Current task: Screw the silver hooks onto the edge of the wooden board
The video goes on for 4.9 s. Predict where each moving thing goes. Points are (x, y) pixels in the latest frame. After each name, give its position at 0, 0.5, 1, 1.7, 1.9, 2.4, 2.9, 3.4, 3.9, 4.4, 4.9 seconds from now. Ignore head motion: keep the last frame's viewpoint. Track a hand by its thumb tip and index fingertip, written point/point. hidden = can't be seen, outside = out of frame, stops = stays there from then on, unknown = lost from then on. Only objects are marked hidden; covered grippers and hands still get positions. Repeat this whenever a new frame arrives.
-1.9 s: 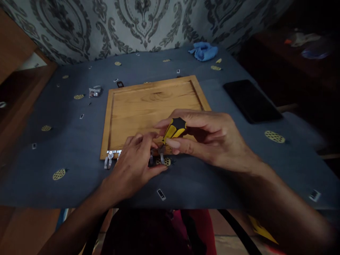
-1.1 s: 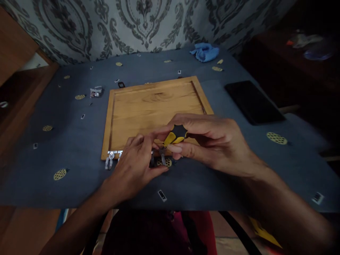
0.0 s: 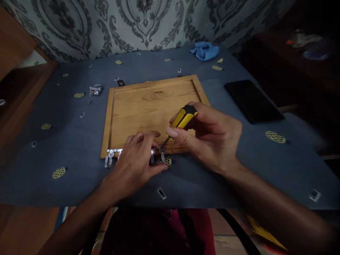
yellow and black screwdriver: (180, 122) (178, 133) (175, 130) (182, 121) (179, 122) (175, 129) (177, 130) (187, 120) (183, 121) (178, 121) (175, 123)
right hand: (160, 134)/(178, 135) (160, 149)/(166, 139) (156, 142)/(171, 141) (160, 134)/(173, 135) (158, 135)/(171, 136) (164, 145)/(163, 142) (158, 142)/(172, 142) (162, 134)/(178, 134) (161, 135)/(178, 137) (160, 133)/(176, 137) (162, 130)/(178, 139)

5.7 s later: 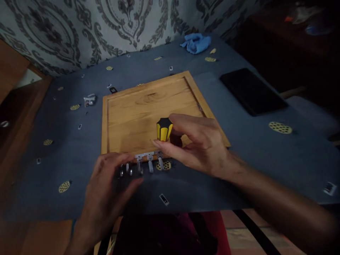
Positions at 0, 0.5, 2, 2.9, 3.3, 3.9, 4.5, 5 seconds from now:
yellow and black screwdriver: (164, 131) (164, 131) (163, 132) (159, 134) (159, 133) (162, 131) (169, 131) (172, 128)
left hand: (135, 172)/(131, 156) (145, 173)/(148, 148) (111, 159)/(106, 146) (157, 165)/(156, 153) (157, 165)/(155, 151) (153, 166)/(146, 144) (90, 150)/(81, 142) (87, 145)/(80, 141)
right hand: (155, 138)/(173, 146) (155, 137)/(176, 146) (154, 140)/(175, 146) (154, 142)/(165, 143) (154, 141)/(171, 145) (156, 138)/(168, 141) (157, 138)/(168, 136) (158, 137)/(167, 131)

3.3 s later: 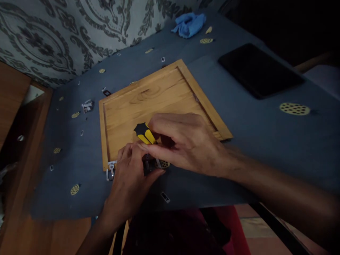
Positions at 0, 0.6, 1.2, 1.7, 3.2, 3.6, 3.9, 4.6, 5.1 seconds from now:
yellow and black screwdriver: (145, 135) (148, 133) (155, 131) (160, 127) (148, 126) (152, 125) (148, 126) (150, 125) (152, 124)
left hand: (155, 164)/(150, 151) (149, 167)/(139, 145) (90, 156)/(82, 150) (88, 151)/(83, 148) (85, 120)/(82, 115) (89, 122)/(86, 117) (92, 121)/(89, 116) (91, 120)/(88, 116) (109, 144)/(109, 142)
right hand: (140, 144)/(158, 146) (142, 141)/(155, 142) (144, 140)/(155, 137) (146, 138)/(155, 131) (133, 127)/(153, 136) (142, 129)/(164, 138) (137, 131)/(161, 138) unknown

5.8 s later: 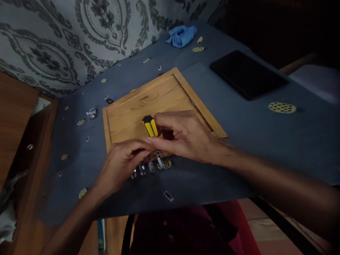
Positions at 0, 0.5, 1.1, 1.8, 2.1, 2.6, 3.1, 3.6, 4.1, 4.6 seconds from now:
left hand: (149, 151)/(155, 150) (154, 154)/(156, 153) (157, 154)/(157, 159) (159, 154)/(161, 159) (160, 154)/(161, 155) (160, 155)/(159, 154) (156, 153)/(158, 153) (163, 167)/(156, 151) stops
right hand: (143, 139)/(166, 139) (144, 138)/(168, 138) (145, 139)/(168, 138) (145, 139)/(166, 140) (146, 138)/(167, 139) (145, 139)/(168, 140) (145, 140)/(166, 140) (143, 140)/(163, 142) (142, 141)/(158, 144) (143, 139)/(162, 143)

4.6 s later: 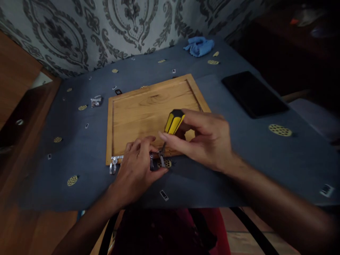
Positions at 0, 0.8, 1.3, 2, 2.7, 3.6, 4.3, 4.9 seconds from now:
yellow and black screwdriver: (172, 125) (168, 130) (166, 130) (164, 132) (167, 135) (160, 138) (149, 140) (180, 117)
right hand: (158, 133)/(176, 140) (157, 138)/(173, 144) (157, 139)/(180, 145) (156, 143)/(175, 146) (154, 154)/(167, 146) (159, 147)/(155, 139) (142, 159)/(155, 139) (163, 123)/(185, 127)

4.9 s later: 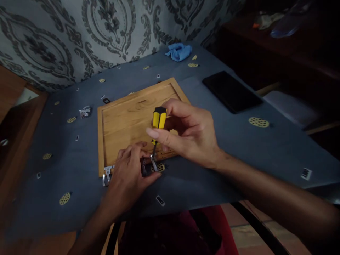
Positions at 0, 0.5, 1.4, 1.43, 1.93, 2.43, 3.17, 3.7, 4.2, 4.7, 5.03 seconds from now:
yellow and black screwdriver: (158, 123) (153, 130) (151, 139) (151, 139) (152, 139) (155, 132) (152, 140) (165, 124) (154, 133) stops
left hand: (153, 169)/(147, 149) (152, 168)/(148, 152) (156, 168)/(148, 157) (156, 168)/(148, 157) (156, 168)/(146, 155) (154, 168)/(147, 154) (155, 168)/(147, 155) (153, 168)/(148, 150) (154, 169)/(148, 155) stops
right hand: (141, 131)/(165, 132) (142, 136)/(159, 139) (140, 156)/(165, 148) (140, 156)/(164, 148) (140, 149)/(166, 147) (141, 141)/(164, 145) (144, 152)/(161, 155) (145, 133)/(169, 140) (140, 139)/(162, 144) (139, 143)/(163, 146) (140, 142)/(163, 147)

